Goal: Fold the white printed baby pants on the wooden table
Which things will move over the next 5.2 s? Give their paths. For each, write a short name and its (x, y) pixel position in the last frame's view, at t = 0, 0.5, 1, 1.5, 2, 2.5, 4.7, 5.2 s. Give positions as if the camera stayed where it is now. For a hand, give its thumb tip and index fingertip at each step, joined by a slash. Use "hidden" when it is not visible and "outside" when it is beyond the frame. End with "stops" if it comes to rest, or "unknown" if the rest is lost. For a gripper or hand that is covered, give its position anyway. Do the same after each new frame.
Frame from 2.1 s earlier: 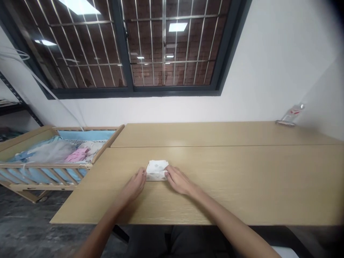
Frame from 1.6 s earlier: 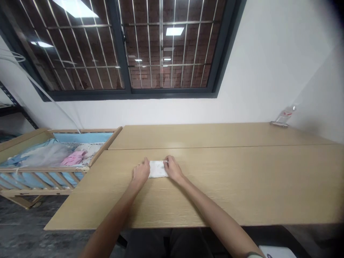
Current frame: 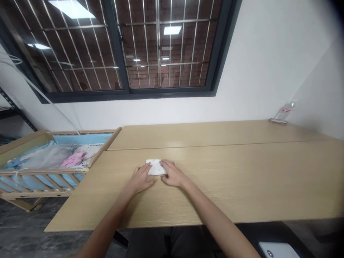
white printed baby pants: (156, 167) (159, 164) (161, 172) (161, 172) (159, 170) (160, 172) hidden hidden
left hand: (154, 178)/(153, 165) (150, 163)/(153, 160) (154, 176)/(152, 172) (161, 184)/(157, 175) (170, 192)/(164, 181) (166, 188)/(162, 179) unknown
right hand: (163, 175)/(159, 161) (164, 159)/(162, 156) (157, 163)/(158, 156) (156, 162)/(153, 155) (158, 180)/(151, 172) (161, 165)/(157, 157) outside/(102, 250) outside

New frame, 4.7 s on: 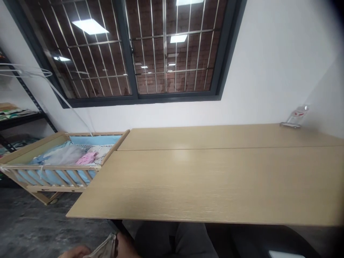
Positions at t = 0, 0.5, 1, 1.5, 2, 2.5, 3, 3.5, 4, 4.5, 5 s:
white printed baby pants: (105, 249) (90, 249) (137, 203) (170, 183) (171, 180) (171, 179) (169, 178) (160, 177) (155, 184) (154, 184) (156, 176)
right hand: outside/(112, 239) (126, 255)/(118, 251) (168, 187)/(161, 182) (185, 153)/(182, 152) (183, 153)/(180, 153) (182, 149)/(182, 150) (180, 151)/(182, 151) (165, 145)/(168, 142) (155, 150)/(154, 147) (145, 153)/(146, 151) (144, 207)/(134, 197)

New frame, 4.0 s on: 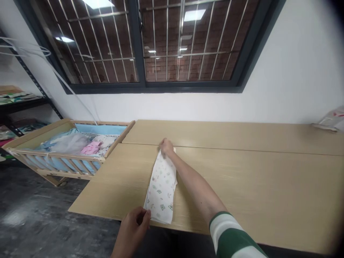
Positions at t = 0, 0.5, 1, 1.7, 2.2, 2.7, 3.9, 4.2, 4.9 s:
white printed baby pants: (162, 186) (161, 187) (163, 177) (160, 186) (163, 182) (169, 193) (170, 170) (175, 165) (176, 163)
left hand: (152, 207)/(147, 225) (152, 218)/(152, 206) (159, 234)/(160, 218) (160, 234)/(161, 217) (149, 225)/(154, 217) (149, 233)/(161, 228) (162, 154)/(165, 153) (167, 158)/(168, 155) (189, 188)/(186, 175)
right hand: (162, 146)/(162, 144) (152, 150)/(152, 148) (149, 214)/(139, 200) (160, 154)/(157, 147) (166, 218)/(160, 208) (180, 233)/(169, 222) (176, 155)/(172, 154) (183, 153)/(180, 152) (180, 152)/(178, 145)

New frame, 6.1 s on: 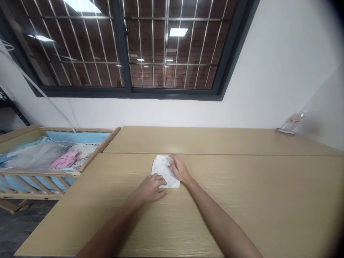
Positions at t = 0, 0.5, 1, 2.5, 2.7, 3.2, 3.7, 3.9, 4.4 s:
left hand: (166, 190)/(166, 185) (156, 180)/(157, 181) (160, 180)/(158, 175) (166, 178)/(159, 163) (164, 178)/(157, 163) (164, 184)/(161, 167) (153, 168)/(155, 166) (152, 168)/(149, 160) (155, 174)/(150, 171)
right hand: (170, 161)/(168, 156) (169, 193)/(164, 172) (173, 175)/(170, 177) (164, 174)/(165, 162) (169, 171)/(171, 162) (169, 180)/(166, 165) (171, 165)/(171, 156) (168, 157)/(169, 151) (164, 160)/(164, 157)

